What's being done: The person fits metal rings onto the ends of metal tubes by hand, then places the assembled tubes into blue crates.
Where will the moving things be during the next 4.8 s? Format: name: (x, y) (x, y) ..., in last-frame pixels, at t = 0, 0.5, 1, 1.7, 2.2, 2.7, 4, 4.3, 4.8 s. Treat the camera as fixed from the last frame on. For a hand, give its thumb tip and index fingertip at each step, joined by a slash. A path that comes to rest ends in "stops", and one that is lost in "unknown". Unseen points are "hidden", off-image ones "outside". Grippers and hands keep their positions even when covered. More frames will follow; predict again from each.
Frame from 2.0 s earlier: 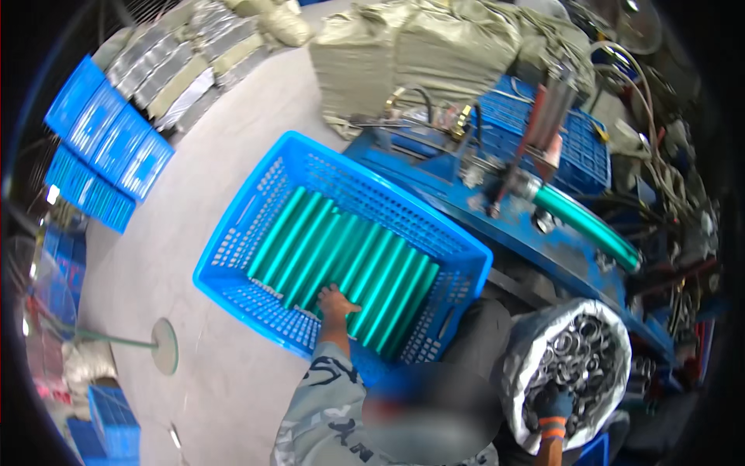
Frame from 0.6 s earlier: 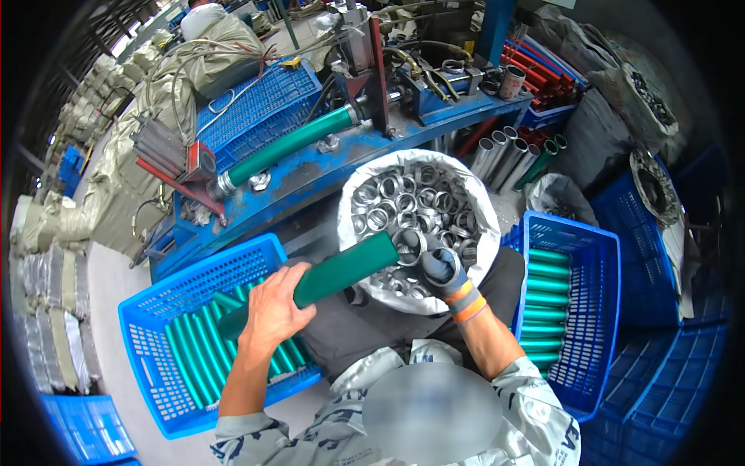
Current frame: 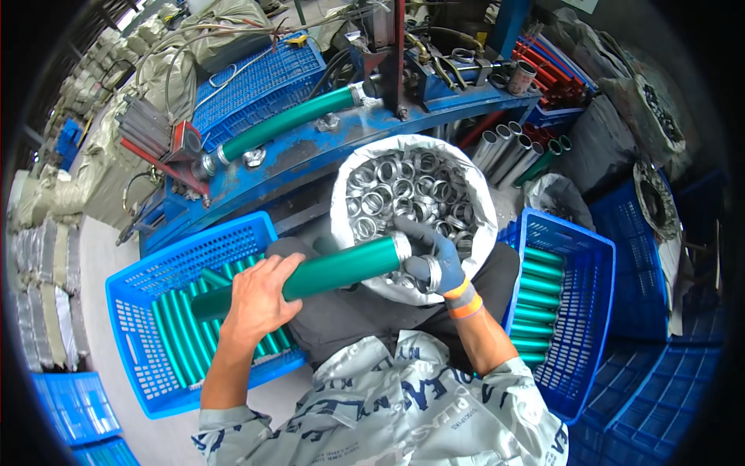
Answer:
green metal tube: (300, 280) (311, 278) (308, 283) (308, 284) (309, 284) (277, 277) (300, 272) (294, 273) (257, 248)
silver metal ring: (402, 247) (403, 247) (404, 251) (404, 253) (402, 250) (163, 239) (193, 290) (189, 294) (188, 285)
silver metal ring: (432, 274) (436, 266) (435, 278) (432, 281) (431, 276) (405, 266) (395, 256) (391, 253) (344, 220)
left hand: (294, 300)/(299, 260) (308, 297)/(314, 257) (306, 299)/(312, 260) (308, 297)/(315, 261) (310, 296)/(316, 262) (254, 268)/(265, 256) (265, 278)/(277, 265) (270, 278)/(278, 264) (231, 268)/(250, 252)
right hand: (411, 268)/(397, 223) (408, 261)/(398, 228) (407, 276)/(400, 231) (404, 276)/(400, 232) (403, 272)/(395, 233) (422, 254)/(403, 247) (398, 267)/(394, 231) (392, 260)/(388, 232) (356, 163)/(352, 149)

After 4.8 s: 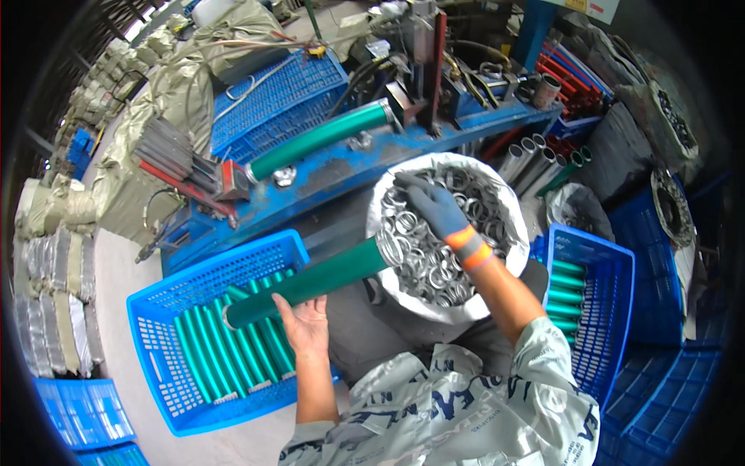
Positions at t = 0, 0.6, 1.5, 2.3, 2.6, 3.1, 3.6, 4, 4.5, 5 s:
green metal tube: (318, 135) (289, 139) (583, 204) (587, 392) (545, 396) (530, 398) hidden hidden hidden hidden
green metal tube: (307, 283) (284, 279) (315, 138) (305, 128) (319, 138) stops
green metal tube: (266, 309) (266, 309) (266, 309) (266, 309) (266, 309) (266, 309) (266, 309) (266, 309) (259, 308) (230, 286)
silver metal ring: (228, 317) (215, 319) (241, 179) hidden hidden hidden hidden hidden hidden hidden
silver metal ring: (390, 248) (373, 235) (385, 110) hidden hidden hidden hidden hidden hidden hidden
left hand: (274, 299)/(293, 281) (279, 285)/(289, 274) (309, 134)/(315, 142) (303, 130)/(317, 142) (322, 193)/(323, 192) (367, 255)/(363, 246) (291, 279)/(282, 275) (318, 330)/(309, 334) (301, 315)/(301, 318) (264, 283)/(248, 273)
right hand: (406, 193)/(398, 176) (349, 136)/(343, 111) (545, 282)/(548, 258) (563, 394)/(561, 401) (533, 391)/(526, 402) (497, 387)/(497, 390) (562, 328)/(567, 324) (445, 299)/(458, 278) (446, 302)/(453, 292) (441, 306)/(441, 292)

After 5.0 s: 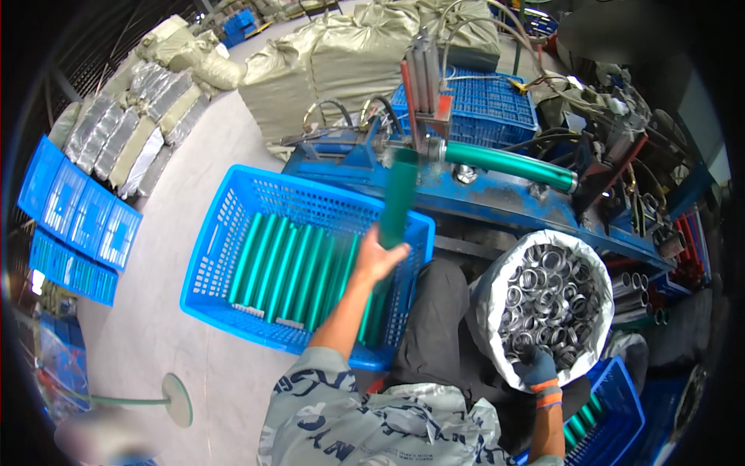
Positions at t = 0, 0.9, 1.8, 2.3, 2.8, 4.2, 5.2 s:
green metal tube: (390, 231) (473, 315) (469, 326) (461, 323) (437, 279) (450, 298) (426, 256)
silver metal ring: hidden (575, 348) (567, 348) (545, 332) (460, 178) (378, 270) (369, 267)
silver metal ring: hidden hidden hidden hidden hidden (548, 328) (518, 259)
left hand: (404, 248)/(392, 230) (478, 334)/(495, 306) (471, 344)/(497, 317) (471, 342)/(491, 316) (478, 324)/(474, 288) (457, 301)/(467, 291) (422, 256)/(430, 250)
right hand: (517, 362)/(523, 351) (580, 360)/(569, 339) (552, 361)/(572, 320) (563, 332)/(568, 307) (513, 346)/(515, 340) (548, 343)/(556, 313) (545, 187)/(553, 176)

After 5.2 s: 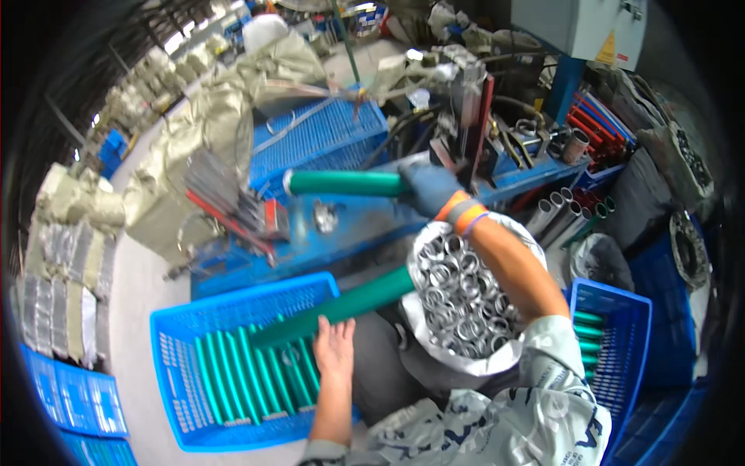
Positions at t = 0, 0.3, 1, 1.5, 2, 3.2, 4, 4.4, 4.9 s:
green metal tube: (361, 183) (540, 201) (572, 452) (540, 460) hidden hidden hidden hidden hidden
green metal tube: (335, 311) (369, 295) (410, 298) (449, 299) (457, 318) (407, 346) (426, 340) (437, 358) (423, 383)
silver metal ring: (282, 350) (283, 348) hidden hidden hidden (293, 352) (305, 332) (348, 350) (337, 355)
silver metal ring: (416, 276) (470, 271) (489, 280) (516, 294) (528, 324) hidden hidden hidden hidden
left hand: (322, 320)/(330, 310) (362, 301)/(370, 292) (393, 296)/(404, 286) (429, 297)/(435, 282) (425, 319)/(437, 304) (299, 359)/(290, 357) (299, 356)/(299, 312) (365, 374)/(338, 328) (317, 351)/(340, 336)
right hand: (410, 196)/(414, 181) (541, 272)/(544, 240) (562, 448)/(559, 455) (518, 451)/(517, 454) (590, 409)/(591, 406) (486, 330)/(473, 324) (510, 340)/(489, 338) (531, 361)/(512, 351) (524, 376)/(511, 366)

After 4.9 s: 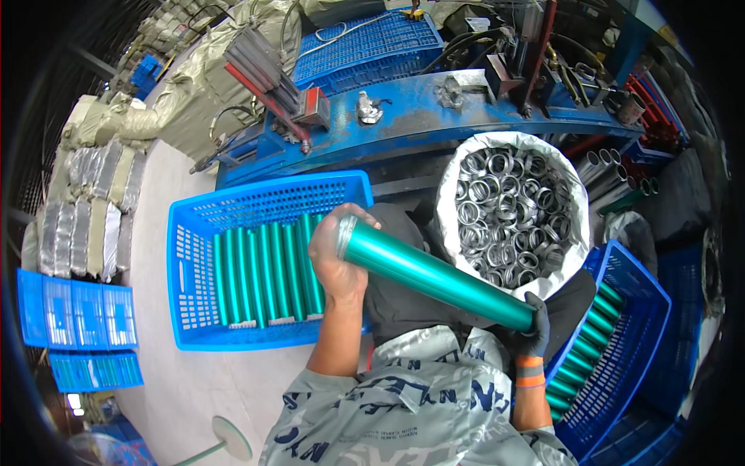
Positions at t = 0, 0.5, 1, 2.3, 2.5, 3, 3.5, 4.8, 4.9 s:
green metal tube: (440, 280) (433, 283) (439, 283) (415, 82) (416, 84) (404, 83) (417, 85) stops
green metal tube: hidden hidden hidden hidden hidden hidden (291, 260) (290, 203) (309, 197)
silver metal ring: (346, 236) (350, 240) (357, 238) (322, 106) (331, 105) (320, 105) hidden (337, 103) (337, 103)
left hand: (323, 223)/(351, 208) (334, 228)/(356, 211) (362, 247)/(378, 207) (404, 78)/(407, 84) (404, 79)/(408, 88) (393, 80)/(398, 95) (308, 231)/(299, 234) (325, 211)/(311, 199) (335, 214)/(324, 196)
right hand: (546, 309)/(532, 295) (527, 311)/(509, 307) (510, 307)/(490, 315) (510, 253)/(520, 235) (510, 252)/(520, 234) (502, 253)/(513, 233) (502, 249)/(510, 225) (546, 241)/(521, 217) (548, 244)/(522, 216)

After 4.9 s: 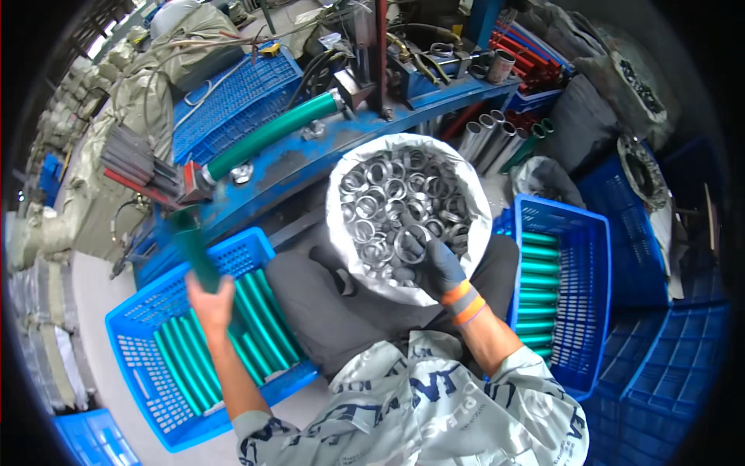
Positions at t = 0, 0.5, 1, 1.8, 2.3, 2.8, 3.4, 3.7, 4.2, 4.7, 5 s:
green metal tube: (211, 280) (317, 309) (317, 307) (312, 311) (220, 309) (304, 295) (306, 297) (303, 298) (304, 304) (309, 304) (303, 300)
silver metal ring: (412, 243) (411, 267) (401, 258) (377, 261) (98, 297) (203, 319) (212, 330) (206, 334) (202, 333) (203, 331) (206, 324)
silver metal ring: hidden hidden hidden hidden hidden (420, 256) (412, 261) (403, 261) (410, 278) (410, 273) (398, 271)
silver metal ring: hidden hidden hidden hidden hidden hidden (444, 282) (435, 287) (434, 299) (439, 294) (427, 286)
left hand: (239, 286)/(223, 273) (316, 328)/(323, 288) (326, 319)/(328, 281) (324, 319)/(319, 287) (243, 302)/(223, 282) (255, 303)/(269, 289) (265, 305)/(276, 291) (259, 310)/(271, 294) (257, 314)/(270, 300) (268, 312)/(279, 299) (267, 305)/(279, 290)
right hand: (435, 241)/(405, 223) (420, 297)/(406, 239) (407, 281)/(395, 238) (383, 272)/(375, 240) (376, 260)/(389, 239) (420, 248)/(416, 244) (434, 259)/(405, 253) (409, 280)/(404, 257) (412, 300)/(403, 251) (417, 283)/(404, 250) (403, 270)/(391, 250)

